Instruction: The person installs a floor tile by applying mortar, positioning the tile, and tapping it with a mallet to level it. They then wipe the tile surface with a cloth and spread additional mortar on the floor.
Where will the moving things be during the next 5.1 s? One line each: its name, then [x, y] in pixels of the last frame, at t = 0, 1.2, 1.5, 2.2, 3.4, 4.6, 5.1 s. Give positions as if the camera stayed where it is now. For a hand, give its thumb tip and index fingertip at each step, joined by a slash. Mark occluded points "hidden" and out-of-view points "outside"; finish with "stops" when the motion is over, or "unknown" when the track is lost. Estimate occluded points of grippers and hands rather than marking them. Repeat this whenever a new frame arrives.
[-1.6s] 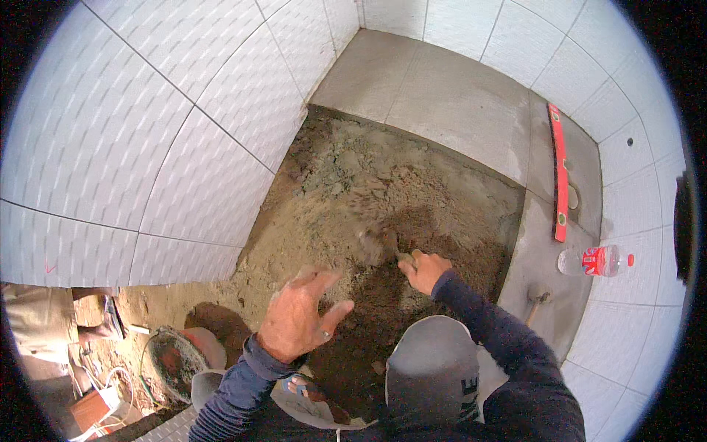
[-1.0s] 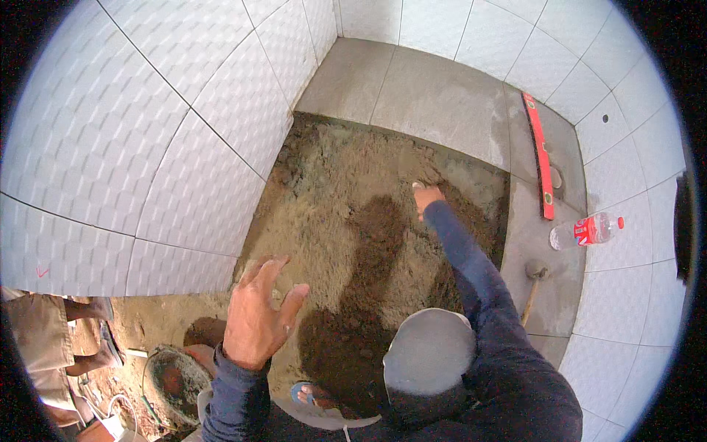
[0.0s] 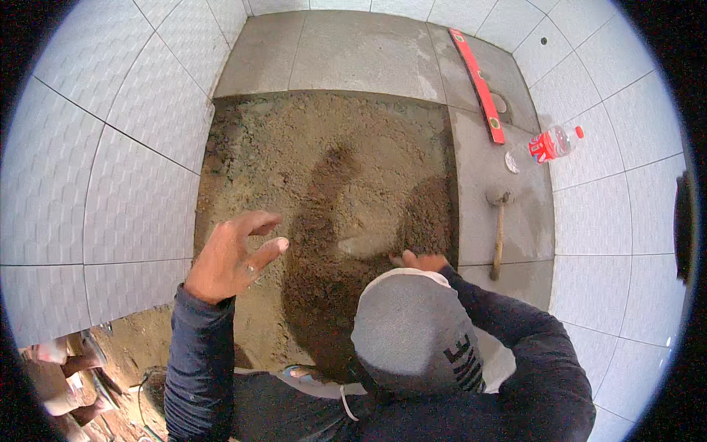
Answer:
metal trowel with wooden handle: [370, 246] [417, 158] [374, 146] [344, 125] [445, 193] [423, 211] [348, 232]
left hand: [280, 245]/[271, 222] [270, 250]/[264, 234] [283, 249]/[280, 237] [271, 261]/[268, 247] [287, 263]/[282, 247] [288, 272]/[284, 257] [237, 220]/[229, 211]
right hand: [399, 267]/[408, 262] [418, 164]/[422, 174] [389, 157]/[397, 163] [344, 139]/[355, 143] [431, 202]/[437, 211] [428, 233]/[438, 234] [356, 242]/[361, 253]

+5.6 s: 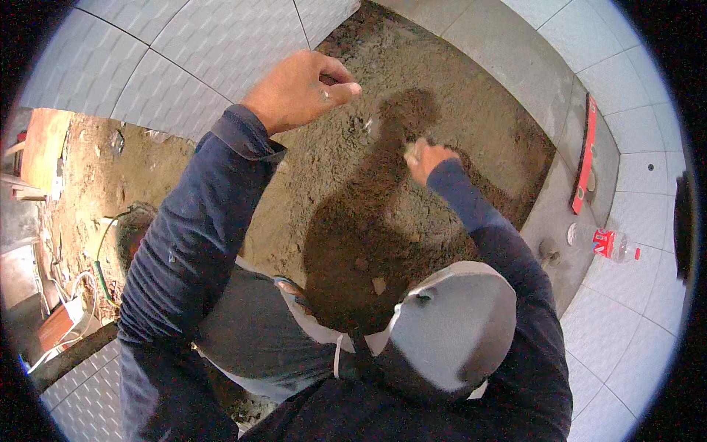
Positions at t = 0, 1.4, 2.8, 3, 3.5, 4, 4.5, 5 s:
metal trowel with wooden handle: [400, 128] [479, 85] [389, 171] [442, 203] [458, 279] [474, 267] [465, 187] [432, 145]
left hand: [354, 89]/[343, 83] [356, 116]/[347, 111] [329, 103]/[318, 97] [327, 96]/[319, 89] [329, 102]/[321, 98] [356, 116]/[346, 111] [363, 124]/[353, 114] [383, 135]/[376, 120]
right hand: [409, 158]/[423, 149] [482, 93]/[496, 94] [409, 204]/[423, 195] [448, 229]/[449, 229] [446, 297]/[452, 305] [455, 288]/[448, 291] [451, 213]/[454, 213] [431, 182]/[435, 185]

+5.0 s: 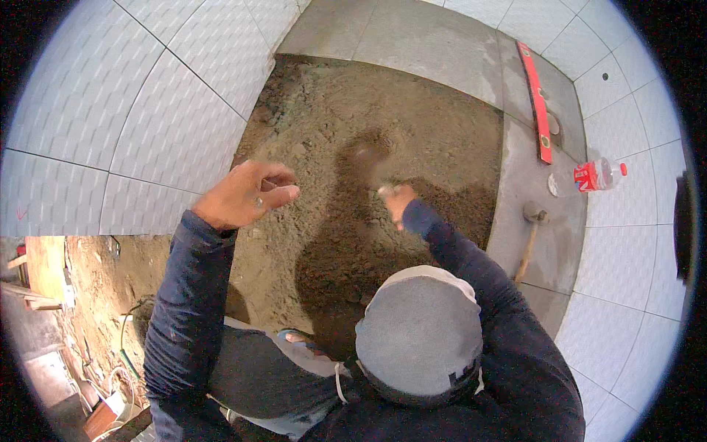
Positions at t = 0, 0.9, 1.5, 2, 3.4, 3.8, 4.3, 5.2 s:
metal trowel with wooden handle: [369, 168] [395, 96] [474, 123] [398, 160] [436, 214] [453, 255] [407, 319] [545, 48]
left hand: [290, 194]/[287, 181] [266, 202]/[264, 192] [284, 200]/[278, 189] [274, 181]/[267, 174] [195, 232]/[185, 207] [261, 253]/[254, 226] [250, 409]/[242, 392] outside
right hand: [380, 202]/[387, 201] [399, 111]/[412, 108] [469, 139]/[477, 144] [404, 183]/[417, 177] [445, 239]/[447, 239] [441, 291]/[444, 291] [443, 360]/[456, 329] [630, 93]/[605, 109]

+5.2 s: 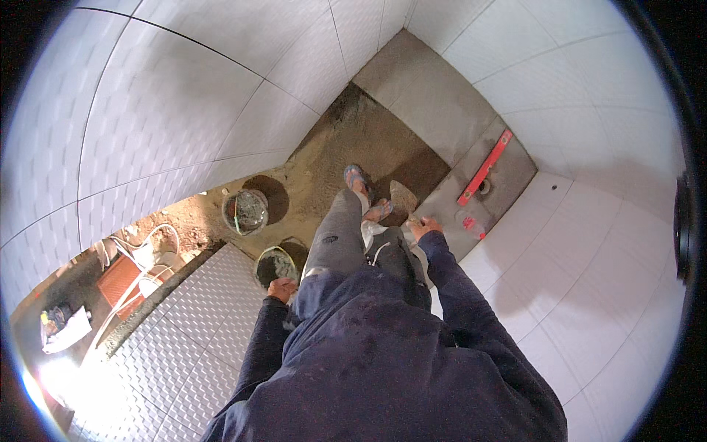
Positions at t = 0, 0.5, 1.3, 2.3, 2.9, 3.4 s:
metal trowel with wooden handle: [404, 201] [425, 155] [402, 111] [426, 97] [469, 146] [496, 195]
left hand: [292, 280]/[293, 284] [252, 207]/[255, 205] [262, 202]/[266, 202] [319, 233]/[325, 232] [266, 184]/[278, 183] [336, 127]/[333, 130]
right hand: [408, 222]/[422, 218] [434, 179]/[448, 175] [417, 122]/[433, 112] [442, 117]/[457, 112] [472, 163]/[477, 168] [492, 214]/[492, 224]

